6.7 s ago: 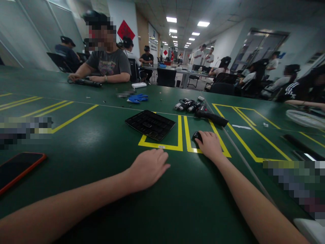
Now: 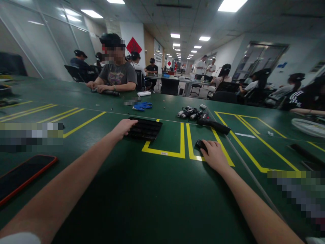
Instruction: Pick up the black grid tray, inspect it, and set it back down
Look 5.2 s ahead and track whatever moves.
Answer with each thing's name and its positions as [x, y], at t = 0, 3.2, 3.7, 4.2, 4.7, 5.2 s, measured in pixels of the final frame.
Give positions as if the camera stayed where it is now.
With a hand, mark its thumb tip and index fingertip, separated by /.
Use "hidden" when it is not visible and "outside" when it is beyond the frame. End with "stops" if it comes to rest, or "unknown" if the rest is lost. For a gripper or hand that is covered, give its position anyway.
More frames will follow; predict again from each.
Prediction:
black grid tray: [143, 129] [188, 159] [177, 149] [168, 139] [130, 128] [129, 129]
black plastic handle: [202, 146] hidden hidden [195, 150] [206, 145] [209, 148]
left hand: [138, 123]/[135, 126] [174, 154]/[168, 159] [170, 154]/[169, 151] [159, 143]/[153, 138] [133, 126]/[125, 130] [151, 167]/[162, 161]

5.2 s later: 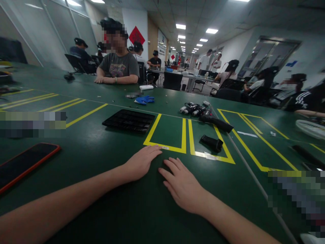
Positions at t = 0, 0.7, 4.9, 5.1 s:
black grid tray: [130, 121] [130, 121] [182, 162] [182, 161]
black plastic handle: [211, 144] [204, 139] hidden hidden
left hand: [152, 160]/[163, 154] [170, 180]/[172, 174] [165, 158]/[162, 158] [160, 152]/[160, 152]
right hand: [165, 185]/[157, 171] [202, 139]/[204, 133] unknown

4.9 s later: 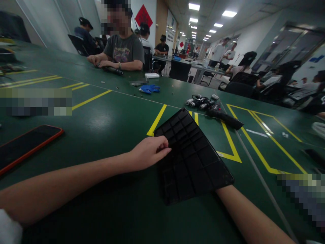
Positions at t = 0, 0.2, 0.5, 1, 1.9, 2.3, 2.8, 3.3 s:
black grid tray: [190, 157] [190, 156] [190, 156] [166, 124] [119, 106] stops
black plastic handle: hidden hidden hidden [191, 145] [211, 139] [211, 139] [206, 137] [206, 137]
left hand: [170, 150]/[166, 150] [165, 144]/[164, 144] [174, 162]/[169, 146] [157, 129]/[151, 123] [145, 140]/[157, 136] [160, 168]/[169, 163] [152, 140]/[148, 137] [125, 98]/[126, 106]

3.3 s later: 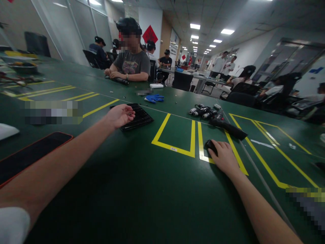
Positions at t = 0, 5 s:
black grid tray: [134, 115] [168, 129]
black plastic handle: [211, 147] [202, 147]
left hand: [133, 108]/[134, 116] [157, 135]/[153, 129]
right hand: [209, 148]/[211, 140] [200, 151]/[201, 135]

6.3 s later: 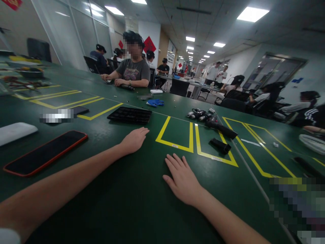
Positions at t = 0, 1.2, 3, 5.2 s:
black grid tray: [130, 115] [130, 115] [130, 115] [177, 156]
left hand: [146, 136]/[149, 131] [175, 195]/[185, 178] [138, 118]/[133, 116] [167, 146]/[163, 149]
right hand: [164, 176]/[164, 159] [162, 193]/[157, 173] [215, 145]/[218, 140] unknown

